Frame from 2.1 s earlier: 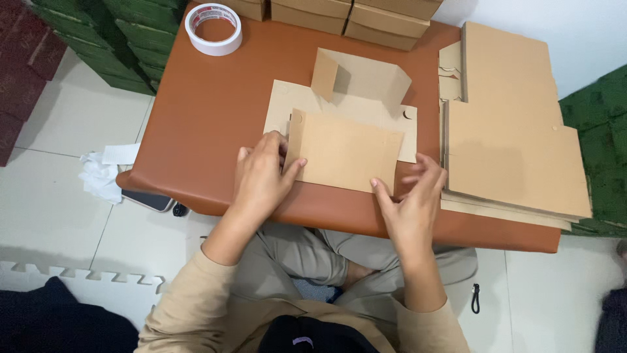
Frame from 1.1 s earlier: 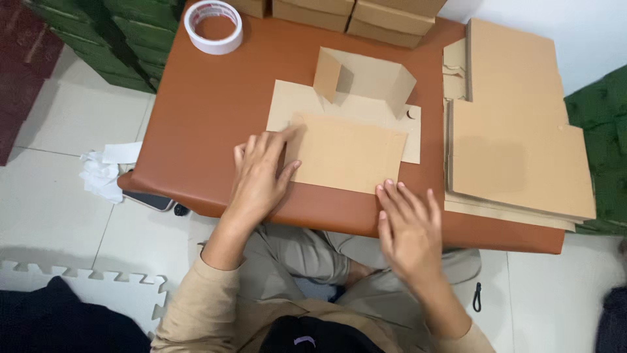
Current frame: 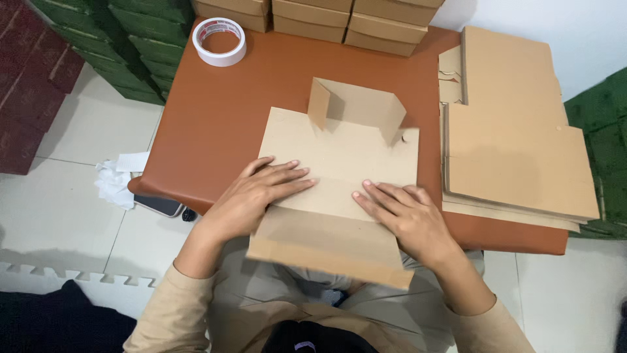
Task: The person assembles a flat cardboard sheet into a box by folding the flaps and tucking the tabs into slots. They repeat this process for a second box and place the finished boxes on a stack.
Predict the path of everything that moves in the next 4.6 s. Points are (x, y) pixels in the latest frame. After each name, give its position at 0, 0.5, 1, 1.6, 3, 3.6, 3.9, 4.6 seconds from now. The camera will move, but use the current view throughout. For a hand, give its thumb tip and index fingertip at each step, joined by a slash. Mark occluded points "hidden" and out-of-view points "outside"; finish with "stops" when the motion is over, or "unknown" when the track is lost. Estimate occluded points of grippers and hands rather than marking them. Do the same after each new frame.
brown cardboard folding box: (338, 176) (353, 137) (326, 156) (295, 136) (300, 147) stops
left hand: (285, 203)/(309, 187) (302, 166)/(302, 166) (324, 258)/(268, 177) (240, 111)/(188, 75) (323, 220)/(327, 223) (323, 216)/(331, 219) (321, 220)/(324, 226) (334, 235)/(330, 235)
right hand: (376, 221)/(357, 199) (378, 186)/(373, 185) (317, 203)/(305, 185) (403, 198)/(401, 161) (340, 214)/(331, 211) (342, 220)/(337, 217) (347, 220)/(338, 223) (335, 219)/(324, 222)

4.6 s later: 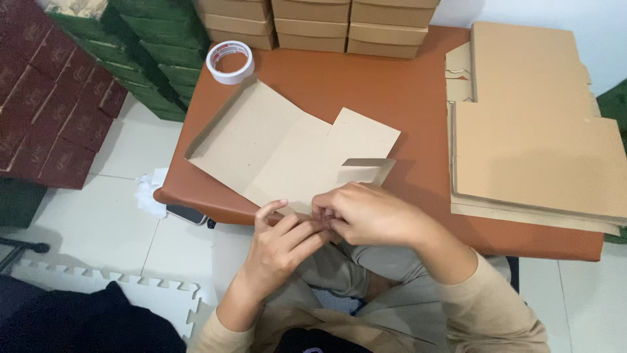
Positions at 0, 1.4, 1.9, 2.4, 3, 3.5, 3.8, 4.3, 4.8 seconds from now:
brown cardboard folding box: (294, 157) (328, 142) (325, 140) (336, 144) (334, 146) (332, 148) (331, 148) (324, 147) (322, 145)
left hand: (327, 236)/(325, 237) (300, 208)/(294, 221) (291, 194)/(289, 199) (283, 195)/(279, 203) (281, 201)/(280, 208) (285, 203)/(282, 208) (284, 212)/(281, 212) (279, 208)/(279, 212) (280, 208)/(279, 209)
right hand: (332, 222)/(322, 225) (335, 224)/(332, 224) (311, 215)/(314, 219) (293, 216)/(296, 223) (289, 221)/(290, 225) (289, 220)/(286, 222) stops

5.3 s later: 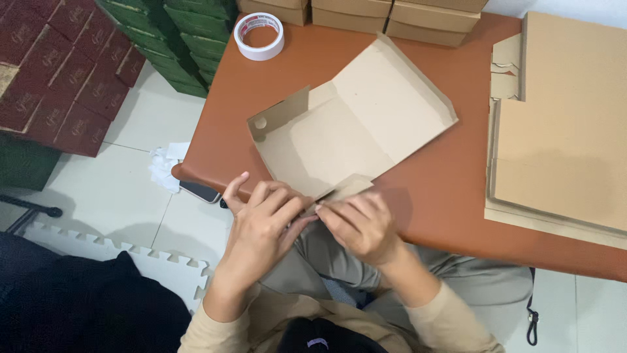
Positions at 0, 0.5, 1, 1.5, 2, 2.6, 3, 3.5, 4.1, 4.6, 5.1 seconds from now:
brown cardboard folding box: (346, 130) (363, 133) (366, 141) (374, 141) (381, 149) (382, 149) (370, 138) (344, 133) (323, 135) (331, 132) (341, 127)
left hand: (311, 220)/(311, 205) (303, 217)/(307, 212) (300, 213)/(300, 207) (298, 201)/(303, 198) (341, 189)/(336, 191) (340, 199)/(338, 204) (350, 192)/(354, 197) (358, 190)/(351, 192) (358, 194)/(349, 182) (354, 189)/(352, 176) (355, 186)/(353, 184)
right hand: (321, 211)/(315, 207) (312, 205)/(311, 213) (305, 198)/(312, 204) (334, 176)/(324, 167) (386, 213)/(386, 199) (397, 189)/(394, 189) (369, 184)/(374, 188) (368, 208)/(373, 198) (367, 192)/(362, 189) (368, 162)/(393, 117) (393, 137)/(384, 140)

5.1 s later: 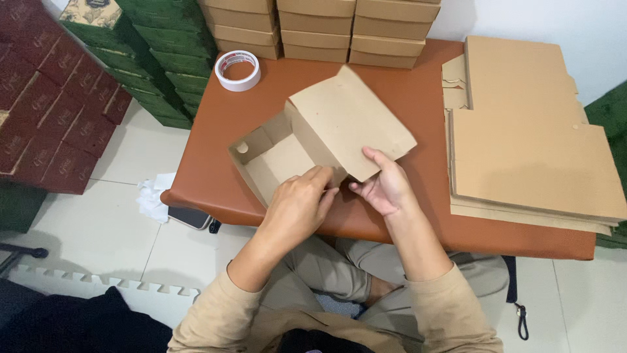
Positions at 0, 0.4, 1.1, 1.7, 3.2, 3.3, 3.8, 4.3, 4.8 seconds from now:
left hand: (332, 193)/(330, 192) (332, 192)/(331, 185) (322, 180)/(324, 184) (316, 184)/(318, 187) (313, 192)/(315, 197) (311, 191)/(314, 194) (316, 195)/(313, 199) (313, 192)/(313, 199) (317, 192)/(317, 194)
right hand: (363, 148)/(357, 152) (351, 195)/(366, 190) (340, 197)/(332, 190) (331, 203)/(331, 205) (322, 209)/(325, 214) (322, 211)/(321, 210) (326, 212)/(320, 211) (327, 205)/(323, 209) (324, 211)/(321, 213)

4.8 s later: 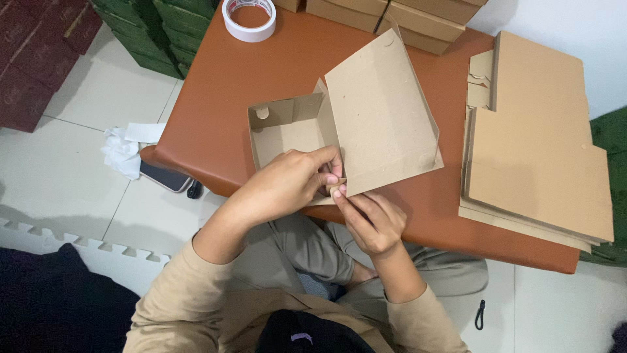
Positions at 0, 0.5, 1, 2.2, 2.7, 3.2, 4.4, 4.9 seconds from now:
brown cardboard folding box: (335, 127) (332, 131) (334, 132) (325, 137) (354, 126) (347, 127) (337, 122) (329, 116)
left hand: (334, 177)/(333, 179) (329, 182)/(329, 187) (330, 180)/(328, 185) (333, 193)/(326, 190) (241, 157)/(285, 149) (293, 197)/(296, 197) (287, 188)/(296, 178) (290, 185)/(293, 180)
right hand: (341, 200)/(336, 200) (346, 197)/(340, 199) (335, 200)/(333, 186) (347, 202)/(340, 198) (414, 166)/(385, 158) (403, 139)/(381, 141) (298, 124)/(290, 129) (292, 153)/(282, 145)

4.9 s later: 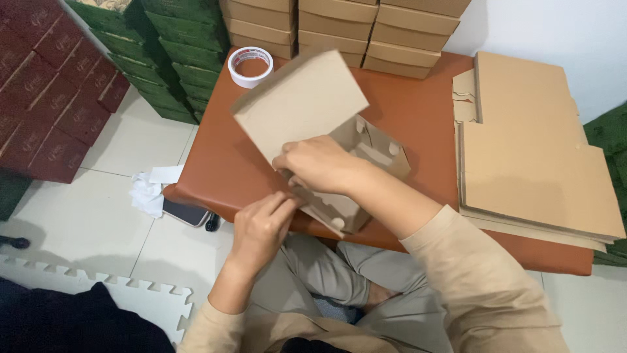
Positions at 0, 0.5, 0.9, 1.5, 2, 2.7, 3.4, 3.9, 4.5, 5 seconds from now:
brown cardboard folding box: (325, 142) (334, 144) (349, 149) (353, 149) (348, 151) (338, 148) (330, 151) (334, 152) (368, 154) (371, 154)
left hand: (296, 207)/(298, 202) (291, 208)/(296, 212) (295, 204)/(303, 209) (297, 200)/(300, 200) (294, 199)/(303, 193) (299, 192)/(296, 195) (329, 198)/(321, 203) (326, 201)/(326, 204) (356, 197)/(354, 199) (365, 204)/(361, 204)
right hand: (296, 178)/(286, 171) (298, 175)/(296, 171) (304, 180)/(304, 168) (307, 176)/(308, 171) (339, 204)/(321, 199) (322, 191)/(329, 201) (344, 221)/(337, 218) (359, 219)/(359, 218) (365, 217)/(366, 223) (365, 217)/(366, 224)

